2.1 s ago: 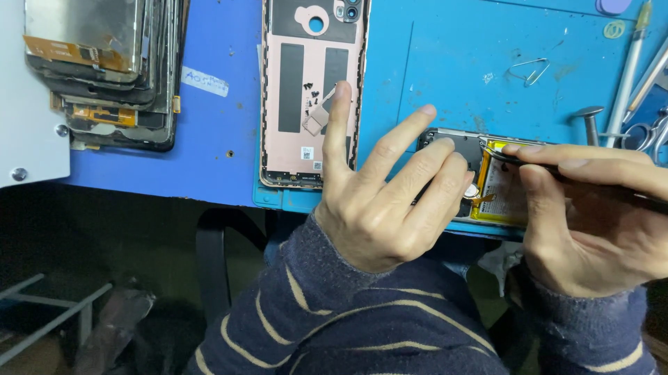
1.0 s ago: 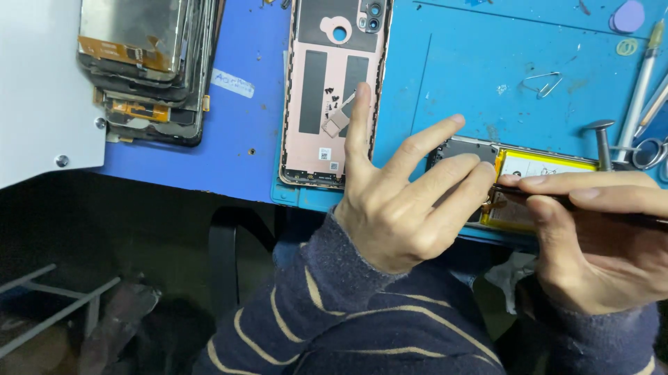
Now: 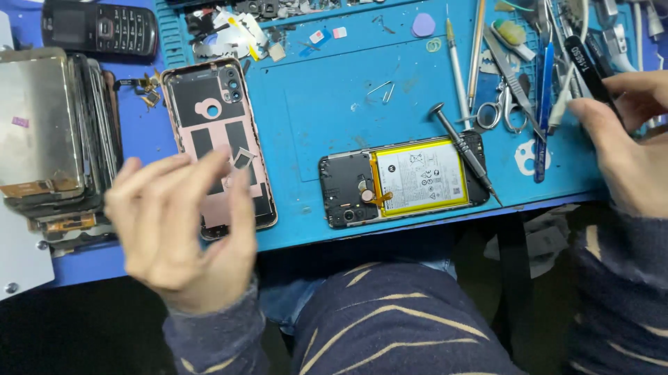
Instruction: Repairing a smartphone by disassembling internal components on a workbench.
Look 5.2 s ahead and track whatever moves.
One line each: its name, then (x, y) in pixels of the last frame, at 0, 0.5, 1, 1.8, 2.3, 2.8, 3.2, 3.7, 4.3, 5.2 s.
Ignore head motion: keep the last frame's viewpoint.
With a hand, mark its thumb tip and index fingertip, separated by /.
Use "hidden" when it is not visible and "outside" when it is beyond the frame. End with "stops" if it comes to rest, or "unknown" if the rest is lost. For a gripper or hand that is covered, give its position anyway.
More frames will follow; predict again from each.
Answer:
black tweezers: (593, 79) (569, 82) stops
black precision screwdriver: (466, 153) (466, 153) (457, 132) (475, 136) (414, 146) (356, 147) (355, 148) (353, 150) (351, 153) (356, 147)
opened smartphone with yellow-edged battery: (403, 180) (400, 174) (396, 176) (391, 190) (386, 195) (383, 198) (384, 185) (384, 185) (384, 185) (391, 183)
left hand: (243, 178)/(230, 156) (338, 187)/(342, 163) (328, 181)/(327, 159) (326, 196)/(325, 169) (321, 194)/(322, 183) (339, 192)/(325, 131) (357, 131)/(348, 111) (353, 148)/(359, 116) (358, 158)/(352, 114) (341, 168)/(334, 132)
right hand: (591, 128)/(613, 107) (464, 136)/(488, 110) (442, 139)/(457, 111) (487, 127)/(511, 111) (444, 140)/(471, 112) (373, 144)/(358, 86) (362, 119)/(341, 78) (367, 130)/(363, 88) (367, 135)/(352, 103) (364, 136)/(340, 97)

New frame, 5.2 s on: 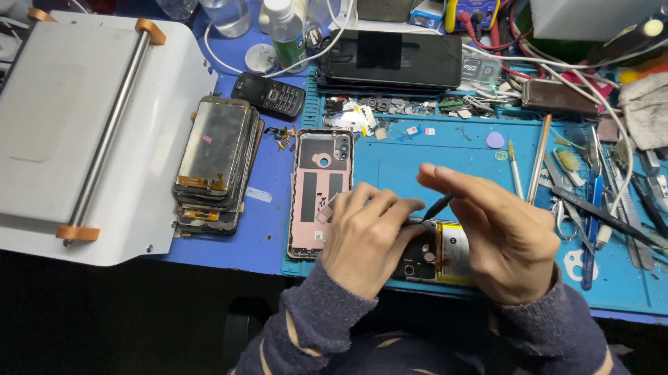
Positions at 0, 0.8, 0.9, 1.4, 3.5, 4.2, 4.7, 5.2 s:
black precision screwdriver: (438, 206) (433, 215) (434, 214) (440, 208) (522, 250) (517, 294) (496, 293) (496, 295)
opened smartphone with yellow-edged battery: (449, 253) (444, 252) (443, 252) (444, 253) (475, 271) (476, 263) (476, 264) (462, 264)
left hand: (415, 229)/(417, 203) (414, 226)/(414, 219) (413, 225)/(414, 218) (412, 225)/(414, 218) (309, 205)/(307, 211) (414, 310)/(403, 257) stops
right hand: (442, 203)/(437, 174) (454, 206)/(457, 178) (453, 201)/(455, 172) (448, 211)/(453, 173) (576, 250)/(547, 247) (571, 302)/(551, 287) (529, 291)/(534, 295) (521, 304)/(519, 269)

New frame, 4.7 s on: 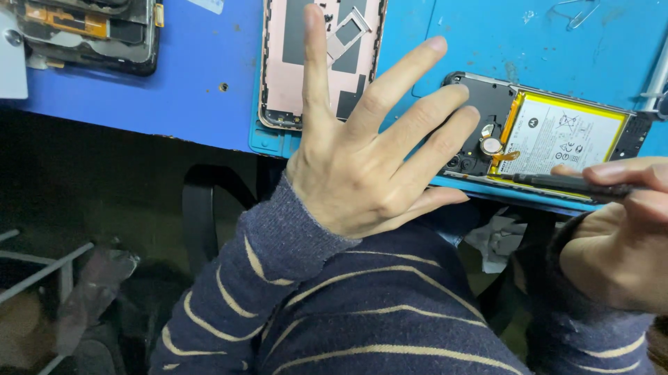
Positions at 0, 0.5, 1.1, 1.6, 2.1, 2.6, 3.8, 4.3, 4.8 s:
black precision screwdriver: (569, 184) (580, 190) (594, 207) hidden hidden hidden (568, 167) (543, 171) (568, 174)
opened smartphone with yellow-edged battery: (543, 138) (539, 137) (592, 122) (592, 122) (592, 122) (592, 122) (536, 123) (543, 121) (539, 138)
left hand: (439, 196)/(452, 115) (447, 199)/(461, 112) (546, 205)/(516, 175) (542, 188)/(564, 150) (560, 194)/(577, 149) (549, 210)/(569, 144) (473, 150)/(475, 142) (482, 148)/(477, 134) (482, 166)/(479, 148)
right hand: (645, 193)/(629, 195) (634, 213)/(638, 156) (577, 224)/(637, 206) (570, 191)/(654, 152) (559, 204)/(643, 171) (583, 188)/(666, 157) (574, 171)/(630, 161) (576, 163)/(600, 156) (584, 169)/(652, 156)

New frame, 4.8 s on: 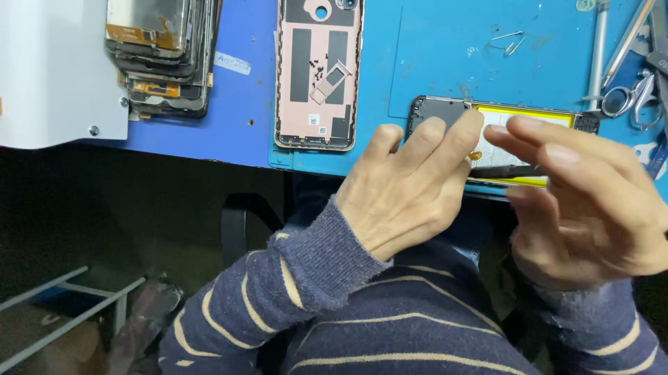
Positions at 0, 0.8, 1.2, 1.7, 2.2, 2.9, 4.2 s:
black precision screwdriver: (514, 171) (582, 181) (584, 180) (583, 179) (563, 179) (530, 174) hidden
left hand: (453, 172)/(449, 157) (453, 165)/(447, 158) (444, 168)/(440, 160) (340, 101)/(344, 101) (297, 76)/(281, 80) (377, 159)/(380, 153) (480, 197)/(500, 143)
right hand: (532, 167)/(566, 150) (648, 194)/(624, 175) (655, 193)/(625, 170) (639, 186)/(604, 166) (629, 175)/(594, 163) (601, 174)/(577, 179) (489, 180)/(532, 162)

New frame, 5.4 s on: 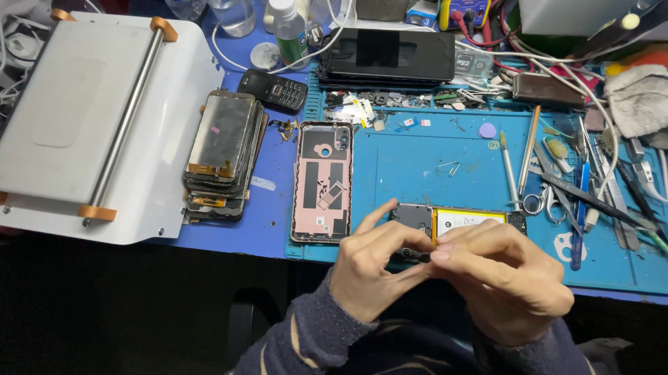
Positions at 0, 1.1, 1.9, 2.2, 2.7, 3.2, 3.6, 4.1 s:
black precision screwdriver: hidden (466, 259) (443, 247) (457, 245) (433, 242) (440, 236) (498, 243) (506, 245)
opened smartphone with yellow-edged battery: (457, 225) (457, 225) (443, 226) stops
left hand: (434, 263)/(425, 241) (388, 255)/(392, 251) (383, 268)/(392, 246) (384, 274)/(393, 252) (386, 274)/(393, 253) (386, 265)/(395, 251) (408, 263)/(403, 263) (409, 262)/(402, 260)
right hand: (430, 268)/(442, 246) (503, 259)/(495, 245) (447, 251)/(462, 236) (465, 249)/(475, 237) (452, 235)/(448, 224) (456, 233)/(463, 220) (543, 236)/(522, 221) (553, 238)/(523, 234)

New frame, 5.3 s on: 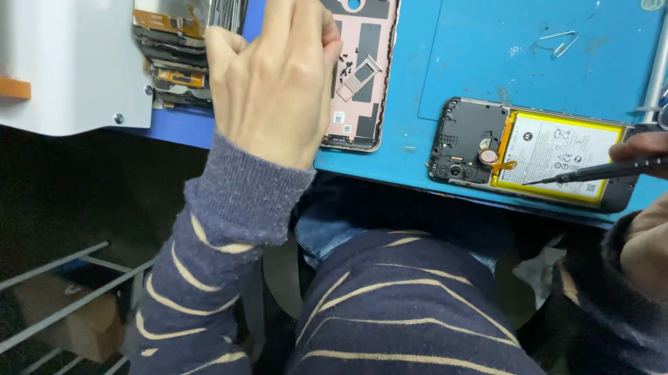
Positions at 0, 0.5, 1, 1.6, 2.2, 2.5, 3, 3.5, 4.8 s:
black precision screwdriver: (605, 171) (617, 163) (593, 162) (544, 162) hidden hidden hidden hidden (535, 146)
opened smartphone with yellow-edged battery: (533, 155) (533, 155) (533, 155) (533, 155) (533, 155) (533, 155) (533, 155) (533, 155) (537, 141)
left hand: (332, 40)/(325, 41) (328, 67)/(323, 57) (402, 143)/(403, 135) (470, 185)/(491, 143) (514, 182)/(548, 117) (503, 164)/(508, 128) (510, 170)/(515, 127) (508, 174)/(515, 134) (444, 147)/(428, 155)
right hand: outside/(634, 170) outside/(660, 160) unknown

